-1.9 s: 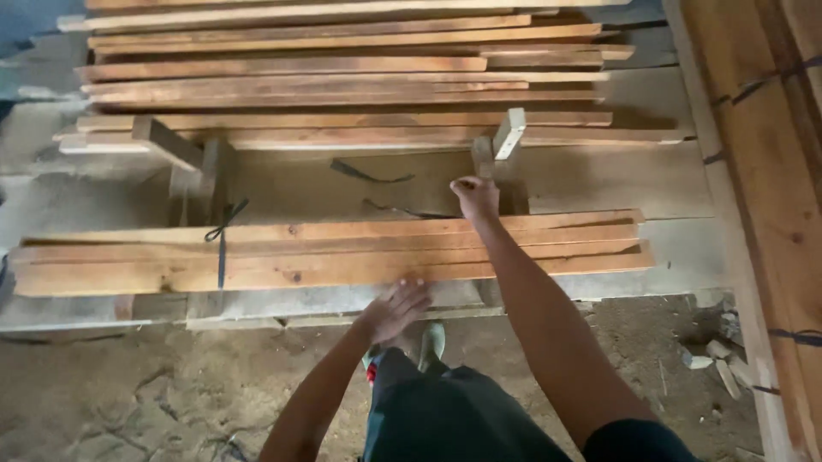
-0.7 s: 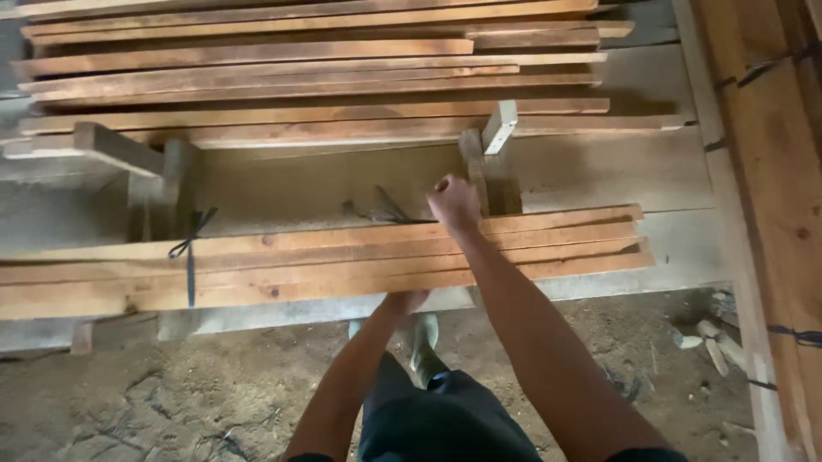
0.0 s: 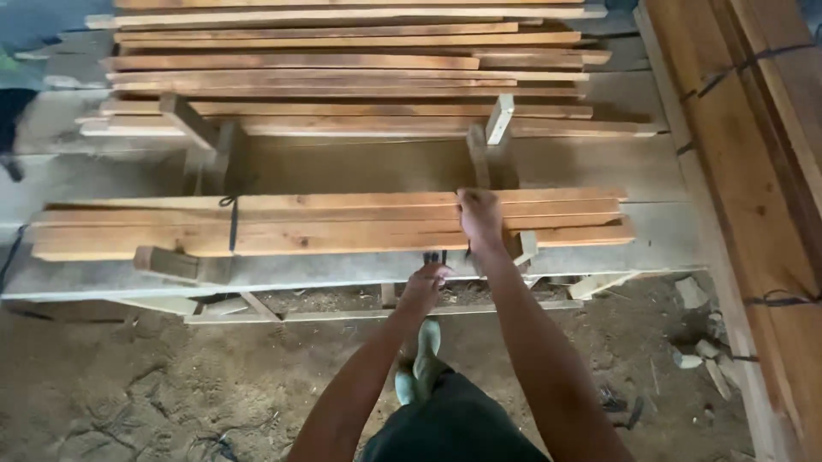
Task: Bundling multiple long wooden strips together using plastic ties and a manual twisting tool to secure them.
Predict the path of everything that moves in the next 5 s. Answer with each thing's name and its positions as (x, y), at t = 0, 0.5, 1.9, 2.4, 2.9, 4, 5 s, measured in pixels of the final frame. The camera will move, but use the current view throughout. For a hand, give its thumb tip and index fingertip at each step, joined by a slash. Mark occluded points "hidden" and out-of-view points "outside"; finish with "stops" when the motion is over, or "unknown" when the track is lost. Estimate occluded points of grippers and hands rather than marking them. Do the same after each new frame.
black plastic tie: (452, 241) (457, 250) (451, 188) (441, 193) (441, 197) (445, 203) (449, 182)
left hand: (442, 273)/(454, 269) (447, 282)/(454, 273) (450, 187)/(448, 183) (454, 180)/(437, 200) (457, 183)/(437, 203) (454, 186)/(447, 200) (454, 175)/(450, 187)
right hand: (463, 195)/(457, 202) (463, 269)/(461, 263) (459, 172)/(457, 180) (452, 182)/(453, 175) (446, 188)/(452, 190) (464, 185)/(462, 192) (466, 158)/(470, 171)

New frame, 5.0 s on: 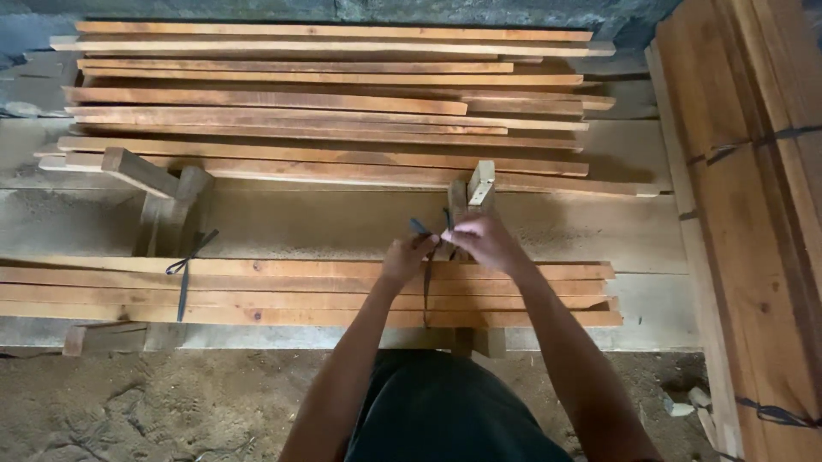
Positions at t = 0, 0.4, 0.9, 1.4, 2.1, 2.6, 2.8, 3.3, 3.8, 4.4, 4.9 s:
black plastic tie: (432, 249) (444, 252) (435, 252) (438, 249) (437, 255) (436, 255) (434, 255) (434, 257) (433, 254) (429, 257) (436, 278)
left hand: (439, 237)/(436, 246) (438, 240)/(436, 249) (439, 242)/(432, 254) (429, 243)/(424, 254) (436, 249)/(423, 265) (426, 244)/(419, 255) (433, 238)/(419, 260) (426, 244)/(417, 258) (423, 248)/(431, 256) (428, 266)/(432, 278) (429, 300)/(436, 293)
right hand: (448, 234)/(453, 246) (443, 211)/(442, 217) (442, 247)/(441, 244) (444, 211)/(445, 217) (437, 242)/(443, 244) (440, 233)/(448, 233) (442, 248)/(444, 242) (436, 240)/(446, 240) (437, 219)/(435, 230) (430, 199)/(438, 207) (430, 217)/(427, 230)

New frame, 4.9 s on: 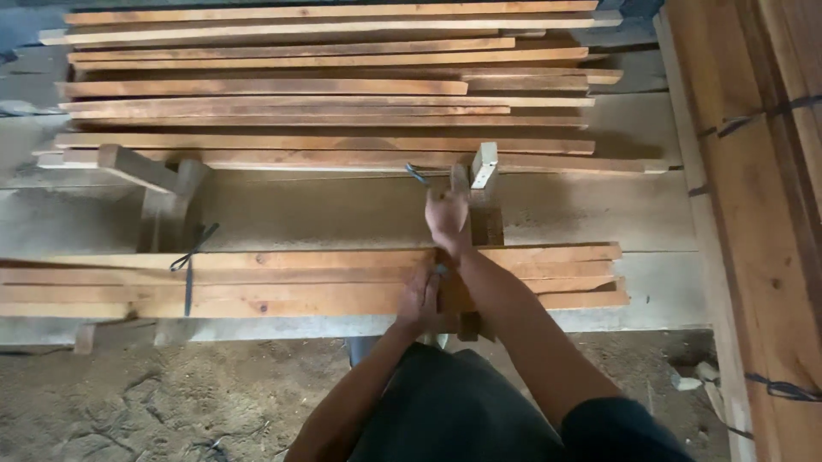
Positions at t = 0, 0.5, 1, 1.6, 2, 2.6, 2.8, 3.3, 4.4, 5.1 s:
black plastic tie: (442, 253) (432, 258) (425, 259) (429, 266) (422, 254) (431, 265) (431, 267) (431, 261) (421, 261) (425, 275)
left hand: (435, 275)/(442, 268) (437, 292)/(439, 270) (423, 281)/(415, 264) (422, 277)/(438, 278) (413, 255)/(424, 268) (438, 273)/(438, 269) (435, 287)/(440, 277) (424, 263)/(435, 271) (410, 263)/(424, 270) (417, 274)/(430, 273)
right hand: (434, 191)/(432, 206) (409, 220)/(415, 224) (420, 195)/(424, 209) (401, 213)/(413, 224) (408, 201)/(418, 214) (407, 207)/(416, 220) (406, 212)/(415, 223) (413, 198)/(418, 211) (407, 200)/(416, 213) (396, 216)/(411, 228)

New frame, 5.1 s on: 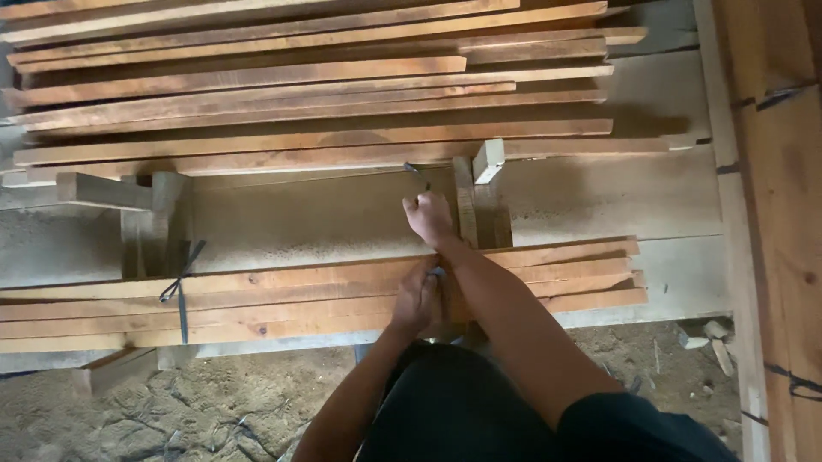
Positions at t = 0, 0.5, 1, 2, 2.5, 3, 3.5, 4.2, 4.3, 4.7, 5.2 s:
black plastic tie: (438, 266) (444, 251) (442, 249) (442, 249) (442, 244) (451, 247) stops
left hand: (431, 273)/(444, 269) (430, 257)/(437, 251) (422, 200)/(433, 213) (430, 241)/(426, 244) (439, 230)/(432, 238) (450, 241)/(450, 237) (453, 248)/(449, 240) (446, 241)/(440, 243) (448, 241)/(439, 251) (448, 256)/(439, 245) (450, 248)/(427, 251)
right hand: (404, 199)/(420, 211) (447, 172)/(450, 190) (457, 260)/(463, 257) (457, 262)/(439, 250) (479, 263)/(461, 262) (478, 246)/(458, 215) (425, 206)/(424, 160) (448, 256)/(444, 230) (447, 255)/(443, 230) (447, 253)/(444, 235) (445, 254)/(450, 251)

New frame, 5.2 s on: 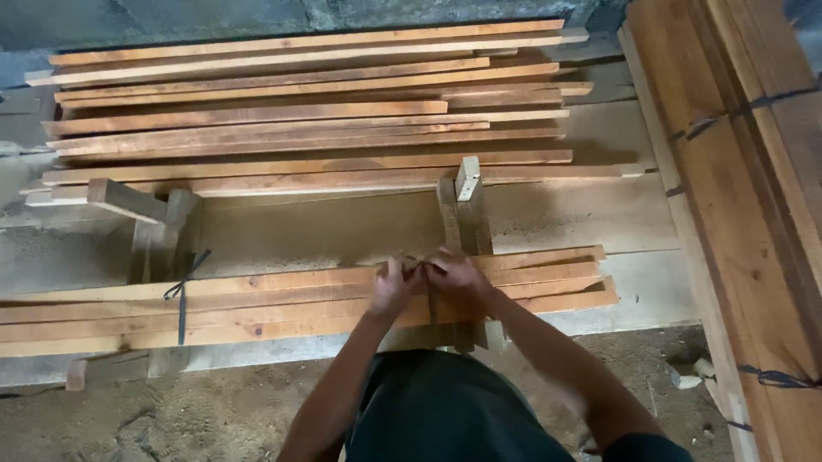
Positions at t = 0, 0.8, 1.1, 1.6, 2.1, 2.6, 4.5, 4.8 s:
bundle of long wooden strips: (304, 302) (304, 302) (304, 302) (304, 302) (304, 302) (304, 302) (287, 314) (271, 320)
left hand: (427, 266)/(406, 268) (421, 267)/(425, 261) (432, 268)/(418, 261) (422, 267)/(414, 266) (421, 272)/(419, 273) (421, 287)/(421, 277) (323, 284)/(316, 271) (252, 310)/(232, 275)
right hand: (421, 265)/(425, 263) (421, 257)/(422, 258) (421, 256)/(421, 254) (426, 262)/(421, 235) (424, 248)/(428, 248) (417, 229)/(427, 234) (416, 265)/(429, 242) (416, 290)/(435, 262)

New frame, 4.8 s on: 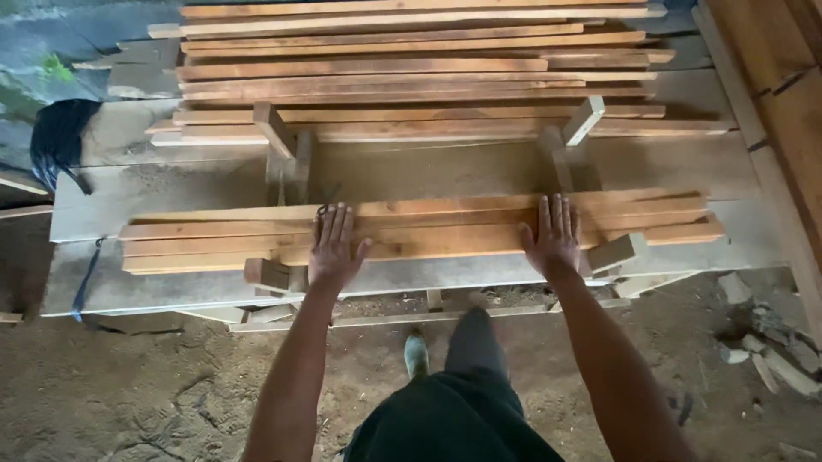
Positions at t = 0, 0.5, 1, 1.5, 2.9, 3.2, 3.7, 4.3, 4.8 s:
bundle of long wooden strips: (421, 231) (417, 229) (422, 223) (424, 182) (421, 187) (421, 182) (423, 183) (426, 180) (430, 181)
black plastic tie: hidden (545, 208) (540, 196) (539, 202) (560, 174) (560, 171) (558, 173) (551, 171) (541, 180)
left hand: (368, 243)/(353, 209) (346, 251)/(348, 212) (340, 260)/(348, 211) (329, 193)/(325, 165) (382, 206)/(381, 176) (382, 199)/(380, 172) (389, 201)/(387, 170) (430, 199)/(431, 168) (425, 201)/(424, 169)
right hand: (521, 227)/(543, 198) (527, 246)/(535, 205) (528, 241)/(533, 201) (539, 191)/(543, 149) (486, 199)/(490, 170) (485, 193)/(490, 168) (483, 198)/(488, 168) (493, 195)/(485, 162) (635, 191)/(640, 165)

